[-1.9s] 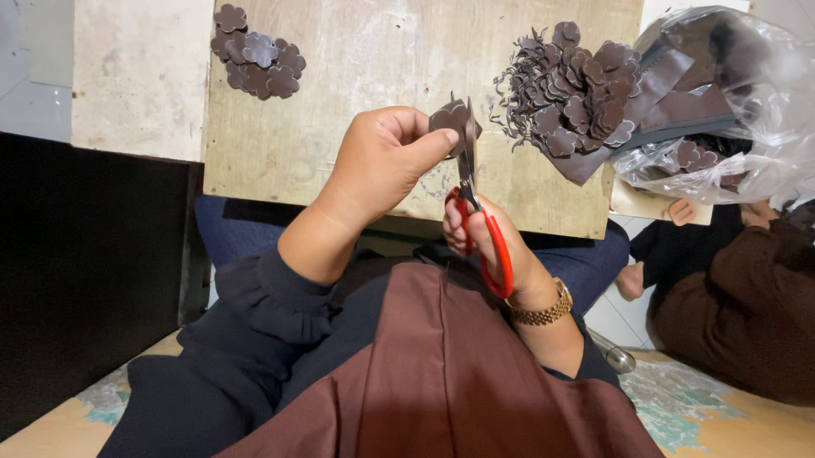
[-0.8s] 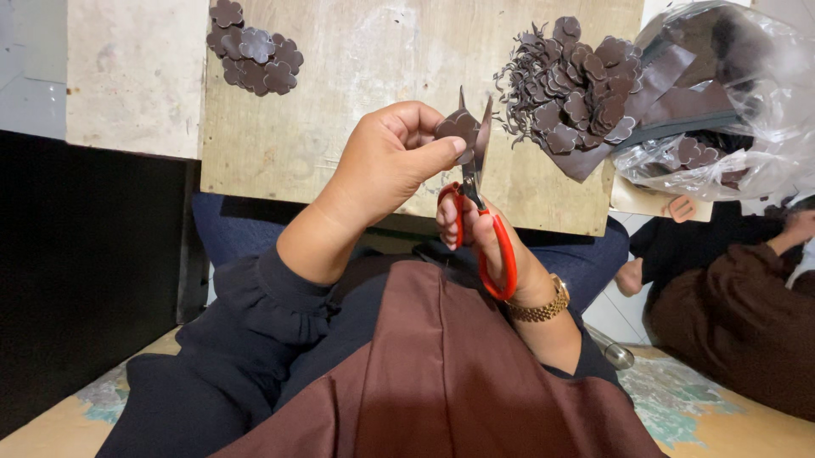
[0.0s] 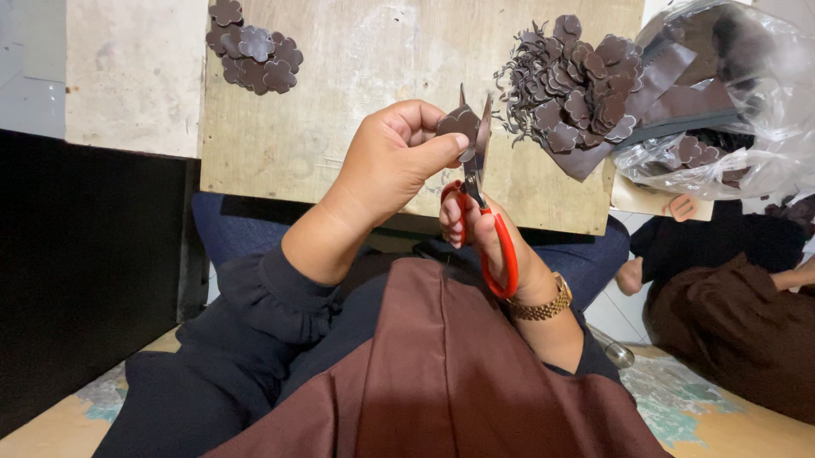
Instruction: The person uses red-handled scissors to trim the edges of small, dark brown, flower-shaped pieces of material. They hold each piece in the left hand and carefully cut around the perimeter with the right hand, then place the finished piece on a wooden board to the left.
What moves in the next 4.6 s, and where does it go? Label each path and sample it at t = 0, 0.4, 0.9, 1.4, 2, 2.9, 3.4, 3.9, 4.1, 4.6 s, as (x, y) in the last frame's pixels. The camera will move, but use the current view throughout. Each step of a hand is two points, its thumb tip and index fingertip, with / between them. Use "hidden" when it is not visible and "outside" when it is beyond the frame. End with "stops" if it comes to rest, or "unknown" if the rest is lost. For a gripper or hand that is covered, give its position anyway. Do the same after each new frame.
red-handled scissors: (472, 187) (474, 187) (472, 188) (473, 186) (475, 185) (462, 124) (469, 180) (465, 188) stops
dark brown flower-shaped piece: (460, 130) (464, 140) (461, 139) (464, 138) (464, 135) (402, 96) (441, 122) (441, 136) stops
left hand: (459, 138)/(457, 132) (461, 151)/(463, 152) (462, 149)/(461, 144) (462, 149)/(463, 148) (466, 144)/(466, 143) (412, 110)/(406, 92) (441, 128)/(445, 122) (448, 146)/(444, 139) stops
right hand: (490, 216)/(457, 224) (491, 221)/(445, 215) (494, 223)/(444, 219) (498, 225)/(440, 218) (488, 212)/(448, 203) (440, 168)/(495, 111) (469, 211)/(443, 197) (483, 234)/(433, 191) (479, 236)/(433, 205) (482, 226)/(442, 219)

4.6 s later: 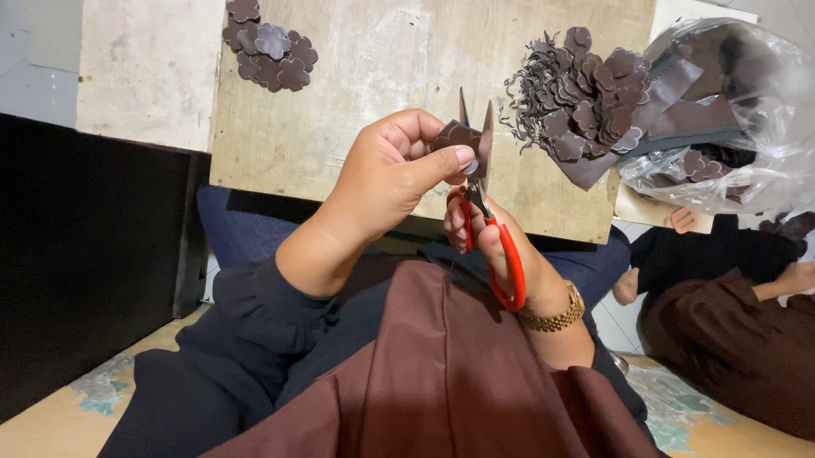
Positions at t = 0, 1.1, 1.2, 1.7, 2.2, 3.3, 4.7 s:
right hand: (494, 232)/(451, 223) (499, 223)/(449, 226) (493, 218)/(451, 224) (489, 212)/(452, 208) (491, 213)/(459, 221) (483, 224)/(440, 207) (475, 220)/(455, 233)

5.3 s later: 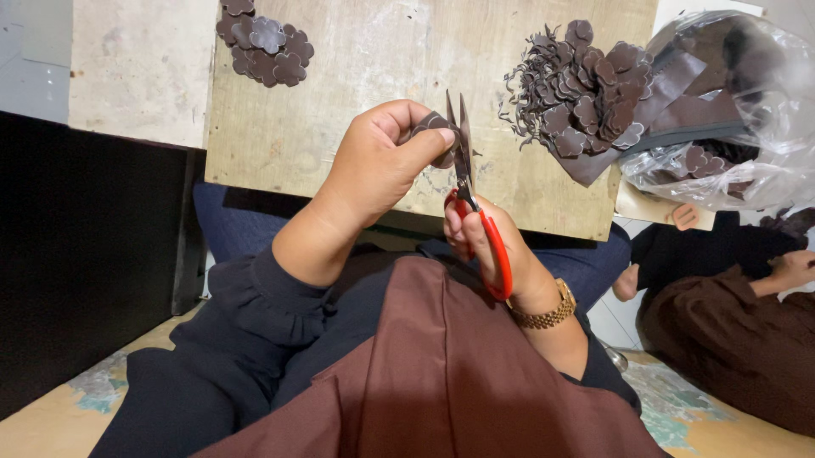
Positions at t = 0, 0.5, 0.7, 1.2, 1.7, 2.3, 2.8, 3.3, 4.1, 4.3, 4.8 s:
dark brown flower-shaped piece: (436, 136) (434, 126) (435, 125) (452, 126) (453, 132) (453, 130) (451, 134) (449, 134) (448, 142) stops
left hand: (446, 135)/(446, 135) (439, 137)/(439, 128) (443, 137)/(442, 119) (450, 144)/(451, 130) (458, 150)/(458, 154) (456, 147)/(451, 159) (449, 150)/(443, 162) (449, 148)/(444, 162) (450, 154)/(445, 165) (449, 154)/(443, 167) (449, 150)/(446, 144)
right hand: (470, 215)/(454, 231) (466, 216)/(452, 232) (468, 215)/(452, 233) (479, 209)/(452, 228) (484, 222)/(448, 224) (483, 219)/(457, 230) (482, 229)/(445, 228) (478, 223)/(452, 233) (484, 231)/(446, 231) (484, 231)/(446, 231) (476, 240)/(436, 226)

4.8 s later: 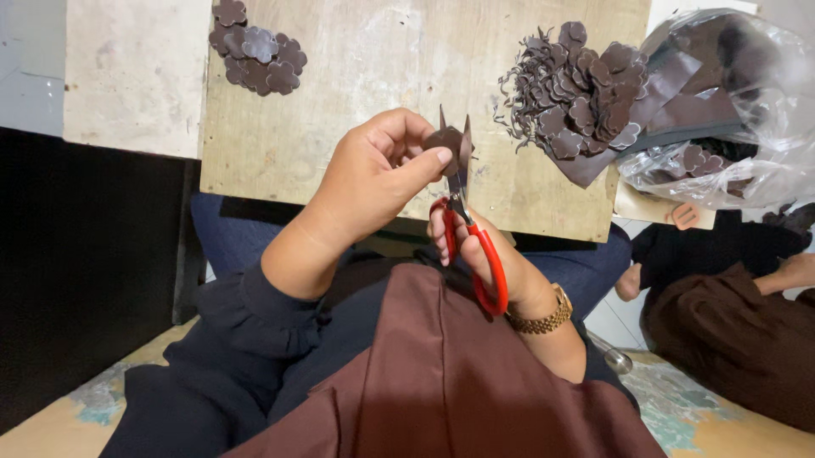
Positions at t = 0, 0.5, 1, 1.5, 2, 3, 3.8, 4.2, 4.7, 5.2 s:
dark brown flower-shaped piece: (444, 148) (457, 151) (461, 150) (452, 154) (454, 156) (454, 166) (450, 164) (457, 172) stops
left hand: (444, 154)/(441, 149) (450, 157)/(449, 150) (456, 159)/(456, 154) (450, 159)/(448, 152) (453, 163)/(454, 156) (454, 167)/(447, 155) (450, 165)/(441, 152) (456, 171)/(454, 166) (459, 168)/(454, 167) (453, 163)/(456, 158)
right hand: (473, 244)/(434, 231) (489, 248)/(428, 229) (490, 245)/(435, 224) (487, 243)/(442, 227) (485, 239)/(438, 218) (487, 242)/(444, 231) (488, 244)/(449, 240) (490, 245)/(442, 232) (481, 222)/(444, 209) (481, 226)/(454, 233)

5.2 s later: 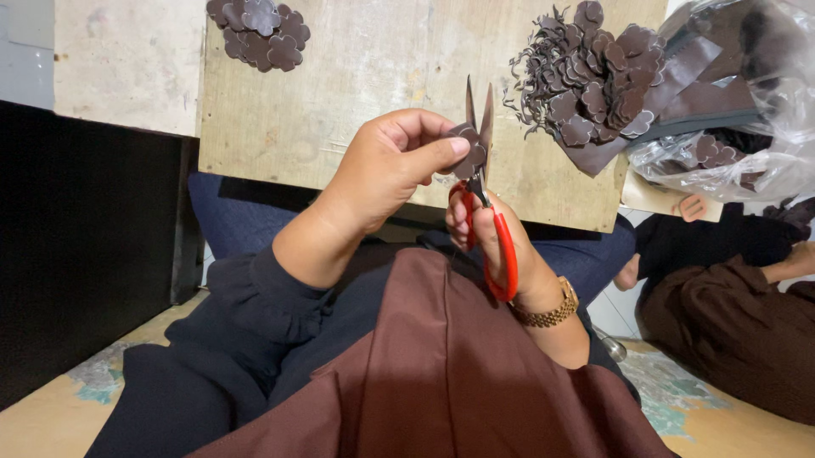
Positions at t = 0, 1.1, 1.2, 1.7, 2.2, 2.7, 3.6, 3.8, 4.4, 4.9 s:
dark brown flower-shaped piece: (466, 150) (442, 137) (442, 138) (440, 140) (439, 140) (446, 130) (444, 136) stops
left hand: (459, 145)/(463, 140) (451, 144)/(450, 137) (452, 147)/(450, 139) (452, 151)/(451, 144) (450, 150)/(449, 143) (449, 139)/(447, 122) (449, 143)/(445, 128) (450, 142)/(446, 127) (456, 151)/(450, 163) (456, 151)/(451, 163)
right hand: (487, 211)/(458, 217) (479, 218)/(440, 205) (480, 220)/(441, 207) (474, 223)/(443, 212) (475, 220)/(444, 209) (479, 216)/(454, 221) (479, 218)/(453, 227) (478, 216)/(454, 227) (485, 224)/(446, 213) (484, 219)/(457, 228)

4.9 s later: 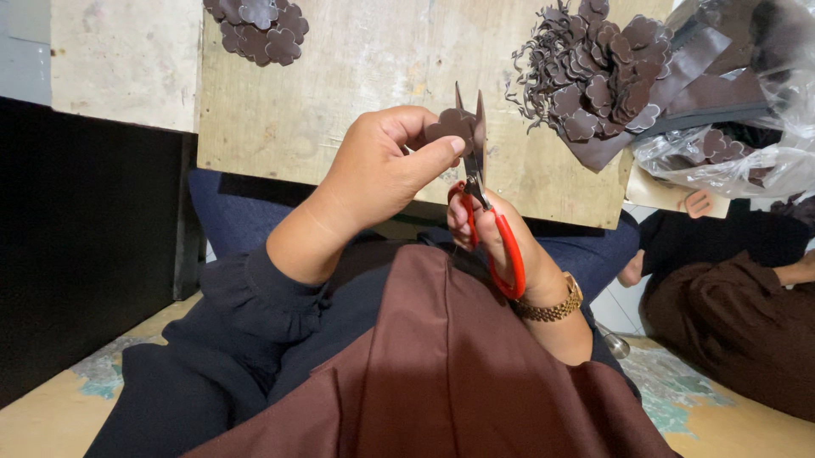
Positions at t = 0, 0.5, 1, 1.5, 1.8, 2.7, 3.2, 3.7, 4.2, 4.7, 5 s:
left hand: (458, 145)/(453, 157) (455, 143)/(450, 155) (456, 143)/(451, 153) (453, 151)/(446, 160) (452, 155)/(448, 160) (451, 157)/(445, 170) (449, 155)/(453, 159) (453, 152)/(454, 147) (453, 144)/(452, 139) stops
right hand: (487, 214)/(459, 223) (485, 220)/(453, 220) (485, 213)/(458, 222) (484, 226)/(441, 215) (488, 226)/(447, 222) (487, 232)/(437, 208) (488, 227)/(443, 221) (485, 231)/(440, 187) (494, 228)/(440, 214) (489, 231)/(439, 186) (492, 230)/(443, 182)

